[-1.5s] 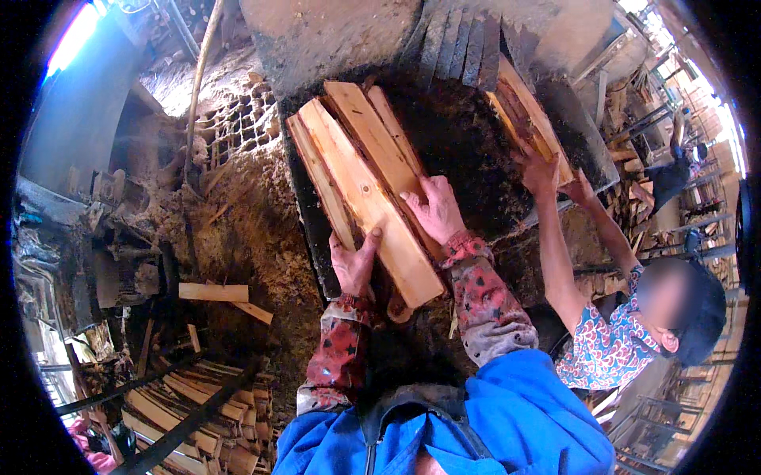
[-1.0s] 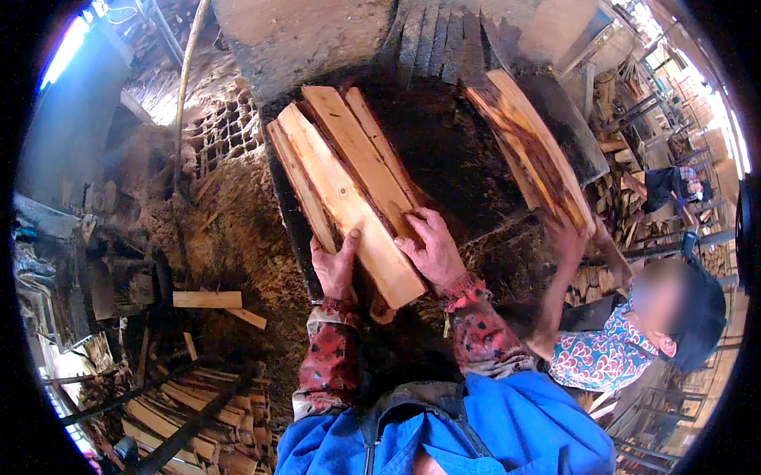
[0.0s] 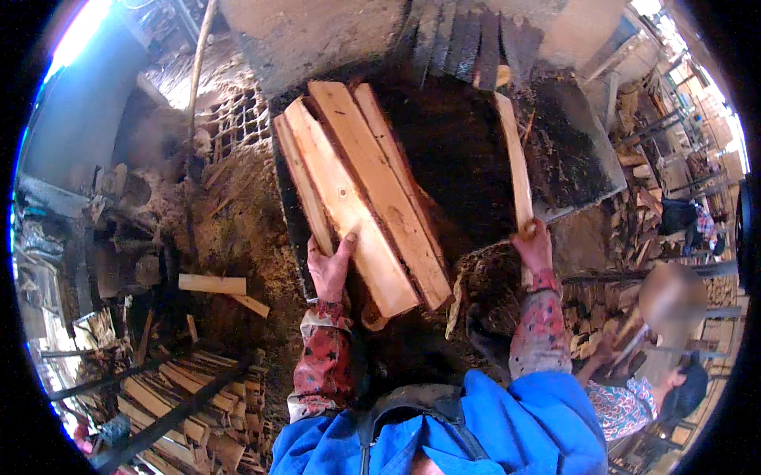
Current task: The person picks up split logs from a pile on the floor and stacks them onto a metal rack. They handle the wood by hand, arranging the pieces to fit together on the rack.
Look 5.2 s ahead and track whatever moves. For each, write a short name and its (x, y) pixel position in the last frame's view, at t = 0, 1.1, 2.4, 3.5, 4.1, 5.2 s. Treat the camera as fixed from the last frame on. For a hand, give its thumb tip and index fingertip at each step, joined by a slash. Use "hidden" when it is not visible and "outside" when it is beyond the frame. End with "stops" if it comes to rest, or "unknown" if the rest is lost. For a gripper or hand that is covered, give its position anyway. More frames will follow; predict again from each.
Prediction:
thin pale wood slab: (516, 166) (399, 149) (395, 148) (412, 199) stops
dark bark slab: hidden hidden (509, 188) (450, 156) (405, 148) (407, 155)
narrow pale wood slab: hidden hidden (523, 140) (523, 140) (523, 140) (452, 167)
right hand: (515, 236)/(531, 221) (431, 197)/(435, 185) (422, 224)/(428, 206) (468, 238)/(485, 203) (436, 215)/(445, 196) (490, 246)/(497, 244)

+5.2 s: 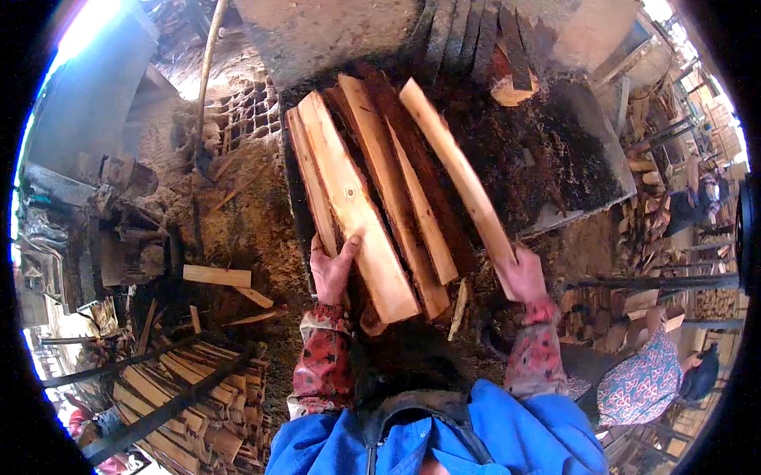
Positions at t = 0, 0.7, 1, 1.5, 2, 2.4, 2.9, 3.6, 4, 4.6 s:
bundle of wood slabs: (369, 199) (370, 199) (371, 225) (375, 255) (378, 255) (384, 236) (332, 292) (279, 410) outside outside
thin pale wood slab: (422, 208) (419, 206) (416, 233) (421, 257) hidden hidden hidden hidden hidden hidden
dark bark slab: (419, 160) (407, 157) (404, 178) (409, 214) hidden hidden hidden hidden hidden hidden
narrow pale wood slab: (465, 178) (415, 197) (423, 225) (405, 285) hidden hidden hidden hidden hidden hidden
left hand: (358, 237)/(336, 224) (360, 238)/(343, 228) (362, 270)/(347, 263) (349, 297)/(356, 285) (354, 308)/(370, 290) (365, 319)/(357, 285) (335, 370)/(327, 331) (346, 468)/(314, 436) outside outside
right hand: (499, 258)/(506, 256) (428, 207)/(444, 191) (430, 236)/(444, 218) (448, 245)/(451, 241) (476, 234)/(470, 222) (550, 110)/(532, 98) (444, 200)/(434, 177) (353, 386)/(331, 357) (319, 471)/(293, 448) outside

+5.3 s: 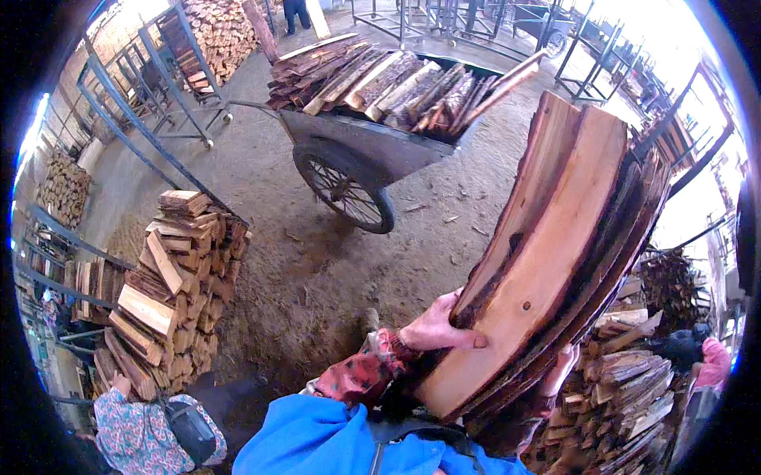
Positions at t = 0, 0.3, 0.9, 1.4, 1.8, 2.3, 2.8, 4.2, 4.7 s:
bundle of wood slabs: (559, 267) (483, 189) (391, 108) (385, 64) (407, 85) (407, 87) (403, 85) (400, 63) (400, 63)
wide slab with dark-stained face: hidden hidden hidden hidden (414, 72) (413, 75) (413, 67) (338, 39) (348, 39)
left hand: (485, 344)/(492, 293) (416, 247)/(423, 217) (367, 138)/(364, 137) (366, 55)/(366, 59) (398, 82)/(379, 77) (397, 86)/(381, 79) (395, 89)/(390, 79) (295, 71)/(319, 72) (309, 62)/(322, 61)
right hand: (564, 347)/(569, 329) (514, 256)/(523, 245) (427, 119)/(430, 114) (422, 48)/(420, 53) (417, 96)/(436, 97) (426, 98)/(439, 99) (419, 97)/(435, 97) (354, 19)/(364, 18) (364, 7)/(386, 8)

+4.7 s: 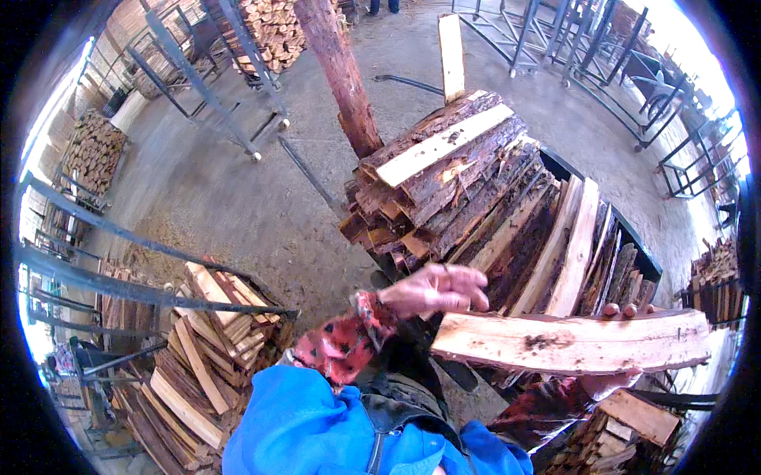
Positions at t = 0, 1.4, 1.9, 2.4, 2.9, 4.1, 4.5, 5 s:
wide slab with dark-stained face: (573, 342) (475, 16) (446, 20) (455, 27) (460, 16) (455, 28) stops
left hand: (467, 302)/(488, 280) (468, 134)/(448, 112) (466, 133)/(446, 113) (466, 134)/(445, 117) (464, 139)/(447, 125) (453, 124)/(440, 120) (444, 203)/(445, 177) (444, 384)/(453, 371)
right hand: (650, 377)/(664, 304) (465, 30)/(489, 9) (444, 30)/(460, 5) (452, 33)/(467, 15) (451, 41)/(471, 18) (456, 256)/(470, 250) (472, 376)/(483, 374) (427, 435)/(427, 434)

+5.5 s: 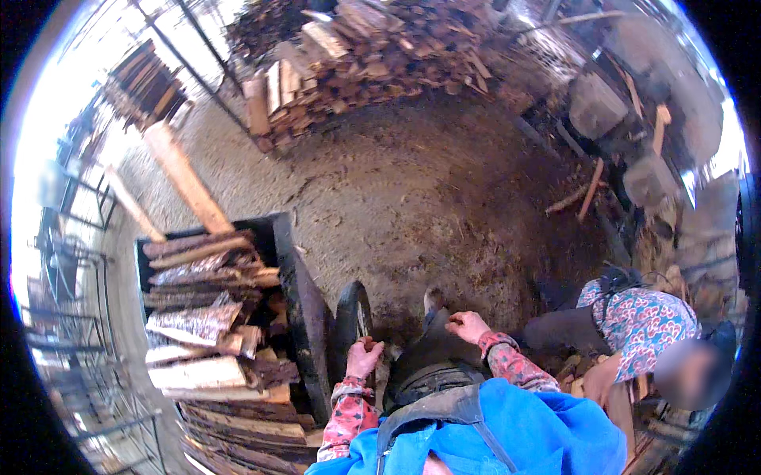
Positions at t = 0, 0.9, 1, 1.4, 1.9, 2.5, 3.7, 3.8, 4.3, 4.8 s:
flat pale plank: hidden (625, 82) (625, 82) (625, 82) (625, 82) (625, 82) (625, 88) (622, 84) (611, 69) (606, 65)
reddish bark slab: hidden hidden hidden hidden hidden hidden (655, 91) (655, 91) (655, 91) (637, 100)
left hand: (383, 345)/(371, 340) (411, 233)/(407, 237) (412, 216)/(408, 221) (438, 144)/(434, 148) (477, 125)/(473, 129) (475, 102)/(472, 104) (570, 84)/(566, 89) (576, 78)/(573, 84) (598, 56)/(598, 61) (601, 56)/(600, 59)
right hand: (447, 327)/(450, 321) (512, 220)/(514, 227) (512, 222)/(514, 230) (526, 217)/(522, 227) (548, 192)/(545, 202) (559, 156)/(555, 167) (630, 95)/(629, 100) (626, 89)/(626, 94) (599, 56)/(601, 61) (642, 103)/(645, 111)

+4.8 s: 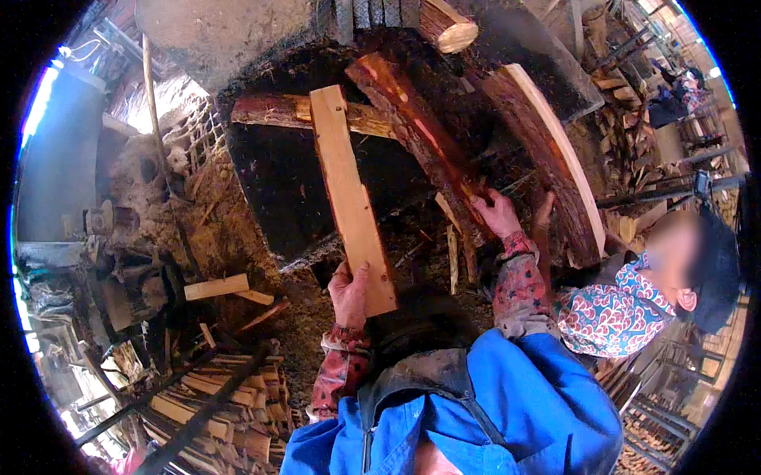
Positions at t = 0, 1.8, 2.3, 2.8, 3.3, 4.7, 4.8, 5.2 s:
flat pale plank: (351, 199) (322, 143) stops
reddish bark slab: (422, 137) (297, 159) stops
bark slab with pale stripe: hidden (462, 55) (462, 55) (446, 82) (422, 105) (340, 153) stops
stack of bark-edged boards: hidden (478, 55) (474, 66) (477, 77) (471, 97) (482, 145) (485, 158) (476, 228)
left hand: (364, 266)/(363, 258) (308, 219)/(276, 209) (422, 130)/(398, 116) (471, 100)/(430, 95) (433, 138)/(392, 128) (463, 152)/(453, 139) (453, 165)/(448, 157) (449, 212)/(461, 214)
right hand: (474, 199)/(483, 193) (531, 91)/(533, 94) (509, 101)/(502, 105) (499, 135)/(513, 120) (499, 148)/(510, 121) (495, 178)/(501, 156) (496, 195)/(502, 174) (480, 287)/(492, 261)

